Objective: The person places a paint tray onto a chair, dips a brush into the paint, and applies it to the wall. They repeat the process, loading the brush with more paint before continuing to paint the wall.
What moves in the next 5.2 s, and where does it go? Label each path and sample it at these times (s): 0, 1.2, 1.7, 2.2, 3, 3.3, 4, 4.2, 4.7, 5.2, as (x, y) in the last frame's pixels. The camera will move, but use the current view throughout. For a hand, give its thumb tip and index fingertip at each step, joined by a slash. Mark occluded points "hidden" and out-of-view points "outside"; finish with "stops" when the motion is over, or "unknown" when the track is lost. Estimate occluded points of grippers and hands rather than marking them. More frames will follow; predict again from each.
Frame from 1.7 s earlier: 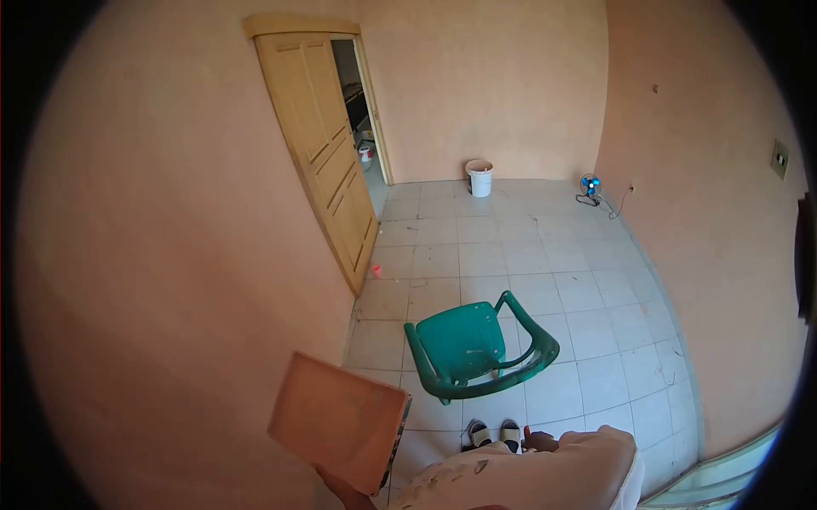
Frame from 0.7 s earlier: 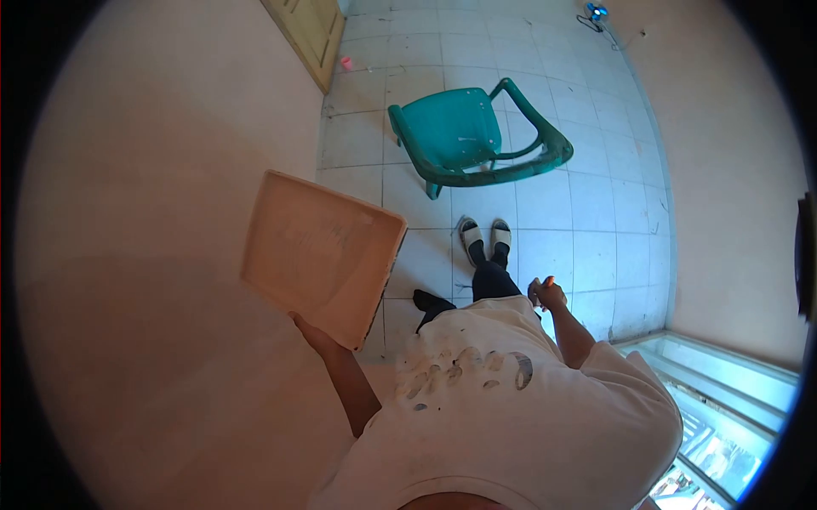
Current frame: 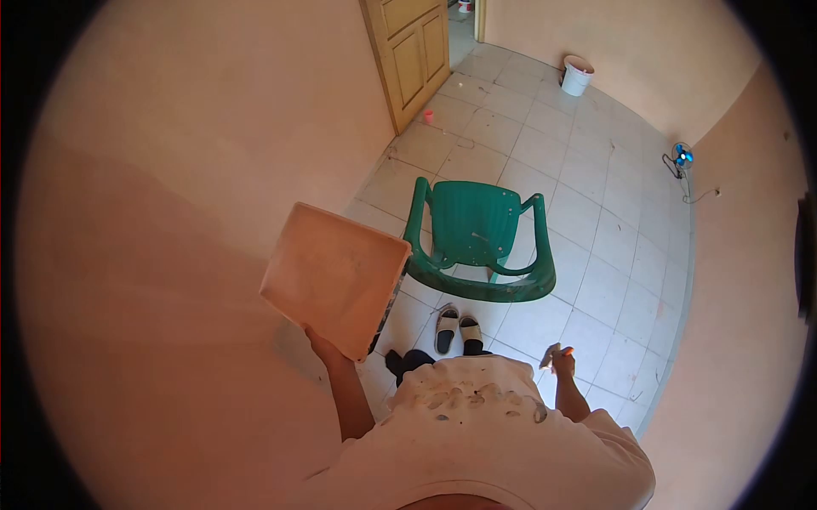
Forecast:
peach paint tray: (336, 279) (316, 308) (277, 289) (301, 239) (406, 246) (431, 244) (435, 236) (441, 236) stops
paintbrush with orange handle: (555, 354) (462, 259) (452, 260) (480, 296) (544, 299) (542, 298) (547, 304) (546, 303) (546, 302) (539, 298)
green plastic chair: (477, 240) (477, 240) (477, 240) (477, 256) (498, 269) (494, 274) (481, 274) stops
left hand: (302, 322)/(312, 310) (299, 363)/(310, 345) (252, 326)/(268, 319) (265, 266)/(282, 264) (368, 268)/(380, 265) (397, 266)/(407, 264) (412, 252)/(420, 254) (418, 253)/(425, 257) (424, 266)/(421, 260) (412, 389)/(406, 396)
right hand: (553, 350)/(555, 359) (460, 265)/(463, 265) (447, 260)/(458, 265) (476, 299)/(484, 309) (548, 296)/(549, 299) (548, 296)/(547, 298) (556, 301)/(554, 305) (554, 301)/(554, 307) (552, 300)/(556, 304) (542, 297)/(564, 293)

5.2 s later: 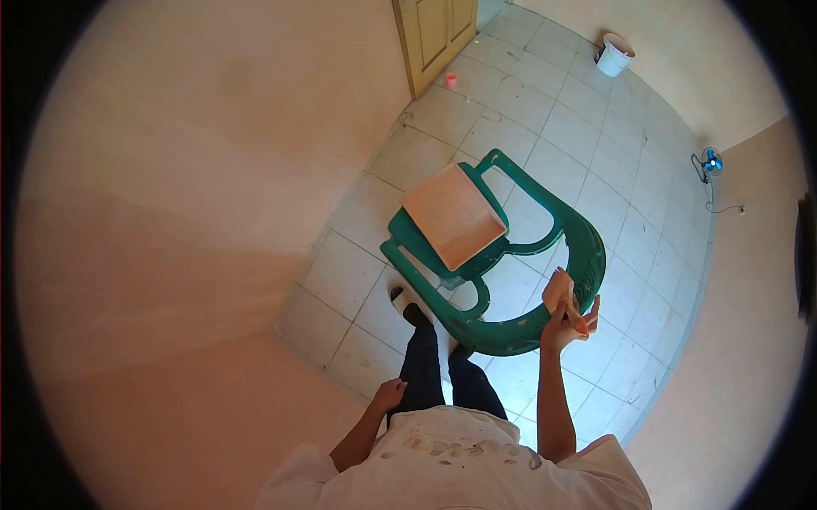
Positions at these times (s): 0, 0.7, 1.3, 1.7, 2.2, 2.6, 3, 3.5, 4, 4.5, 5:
paintbrush with orange handle: (563, 298) (474, 255) (473, 239) (483, 236) (470, 218) (462, 217) (448, 218) (466, 216) (329, 194) (267, 253) (228, 251)
left hand: (407, 382)/(399, 389) (405, 385)/(377, 367) (388, 373)/(367, 360) (369, 417)/(374, 408) (382, 425)/(382, 425) (371, 421)/(375, 426) (330, 400)/(338, 411) (306, 336)/(306, 335) (296, 298)/(294, 295) stops
right hand: (567, 298)/(592, 296) (480, 253)/(479, 257) (482, 238)/(481, 242) (498, 240)/(495, 242) (471, 224)/(471, 226) (462, 224)/(462, 224) (446, 225)/(451, 227) (471, 215)/(472, 218) (342, 215)/(340, 202) (278, 248)/(277, 246) (235, 255)/(234, 252)

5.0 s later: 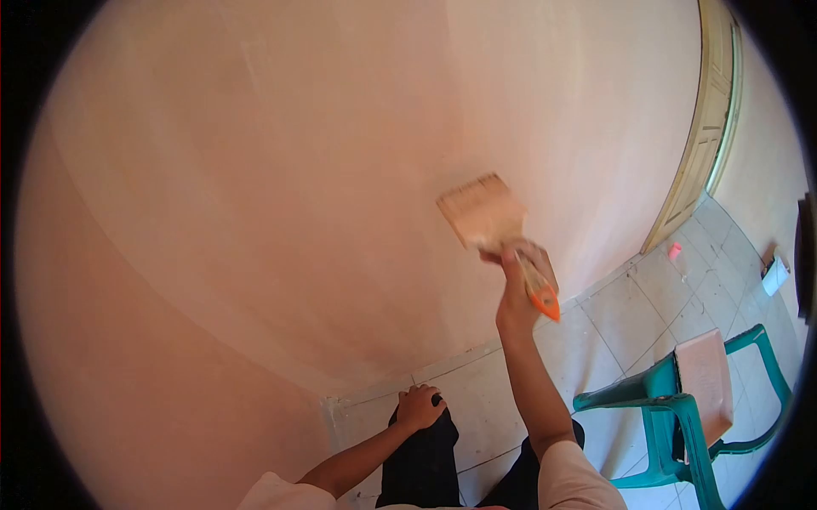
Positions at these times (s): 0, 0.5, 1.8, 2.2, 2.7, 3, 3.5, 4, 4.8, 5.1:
paintbrush with orange handle: (495, 229) (485, 277) (454, 262) (430, 199) (442, 238) (427, 187) (433, 207) (467, 300) (469, 273) (464, 245)
right hand: (508, 251)/(504, 246) (495, 280)/(487, 278) (457, 272)/(454, 268) (438, 235)/(434, 213) (445, 264)/(441, 250) (437, 222)/(431, 206) (443, 241)/(440, 232) (470, 305)/(465, 302) (473, 278)/(468, 272) (474, 260)/(466, 251)

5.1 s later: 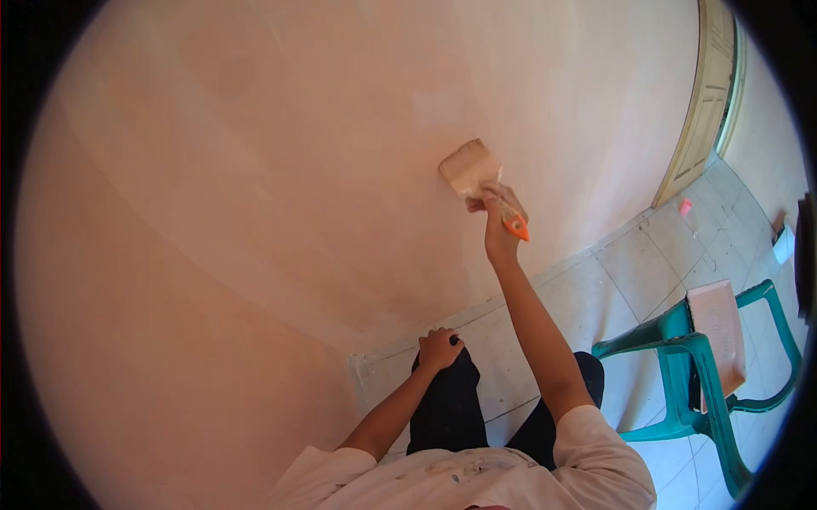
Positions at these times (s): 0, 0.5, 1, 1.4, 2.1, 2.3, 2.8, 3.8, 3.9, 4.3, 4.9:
paintbrush with orange handle: (479, 180) (485, 174) (493, 220) (492, 193) (484, 214) (491, 255) (476, 232) (486, 237) (487, 212) (487, 265) (487, 246)
right hand: (488, 193)/(481, 185) (490, 182)/(482, 172) (496, 225)/(491, 217) (503, 205)/(496, 195) (492, 228)/(488, 215) (495, 255)/(491, 246) (479, 245)/(478, 233) (493, 240)/(490, 229) (497, 216)/(491, 204) (491, 268)/(489, 259) (491, 256)/(490, 245)

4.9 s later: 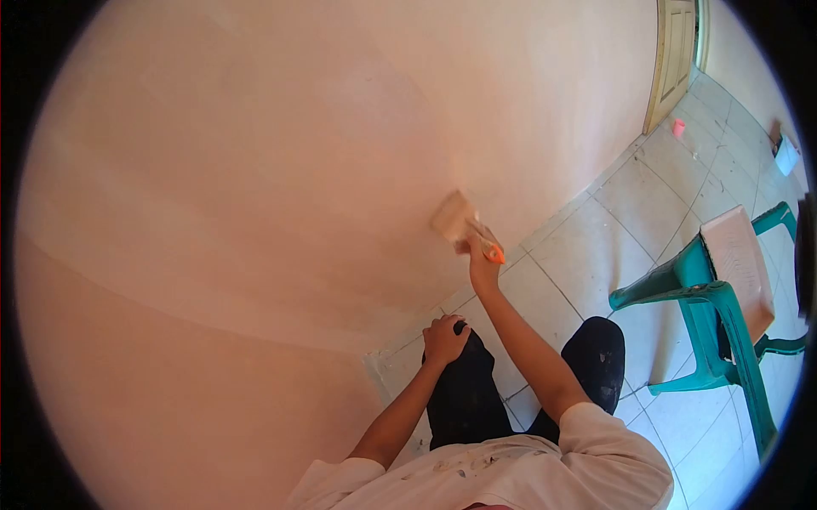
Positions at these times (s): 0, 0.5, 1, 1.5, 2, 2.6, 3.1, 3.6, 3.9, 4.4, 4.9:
paintbrush with orange handle: (463, 223) (456, 165) (473, 175) (490, 236) (464, 218) (453, 217) (652, 315) (777, 275) (769, 295) (754, 300) (756, 296)
right hand: (470, 233)/(467, 220) (474, 177)/(466, 162) (476, 197)/(475, 184) (489, 241)/(487, 232) (473, 229)/(468, 222) (459, 227)/(453, 223) (663, 328)/(656, 317) (780, 253)/(782, 261) (772, 281)/(775, 284) (758, 290)/(763, 289) (762, 282)/(764, 284)

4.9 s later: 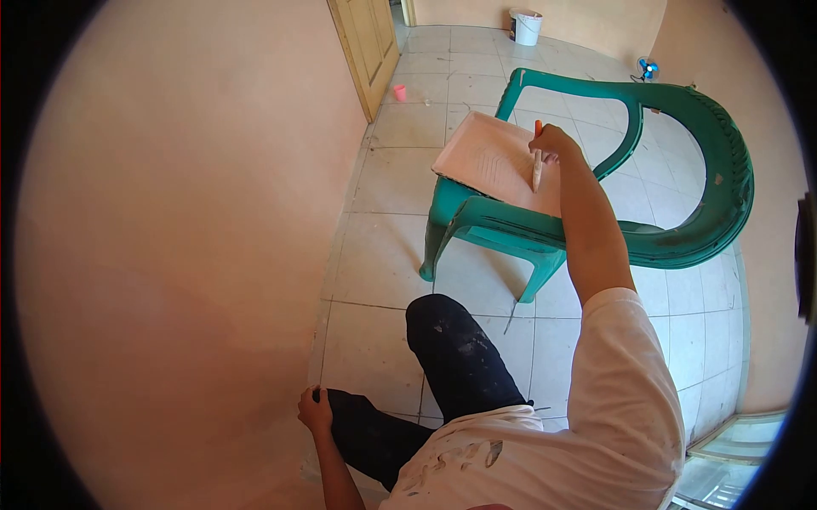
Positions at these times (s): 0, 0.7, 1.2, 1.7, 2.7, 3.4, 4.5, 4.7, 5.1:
paintbrush with orange handle: (537, 163) (538, 161) (542, 149) (541, 160) (552, 140) (561, 125) (556, 158) stops
right hand: (532, 150)/(538, 148) (533, 145)/(540, 142) (534, 136)/(541, 135) (536, 147)/(544, 146) (546, 110)/(559, 115) (584, 106)/(586, 125) (559, 135)/(565, 142) stops

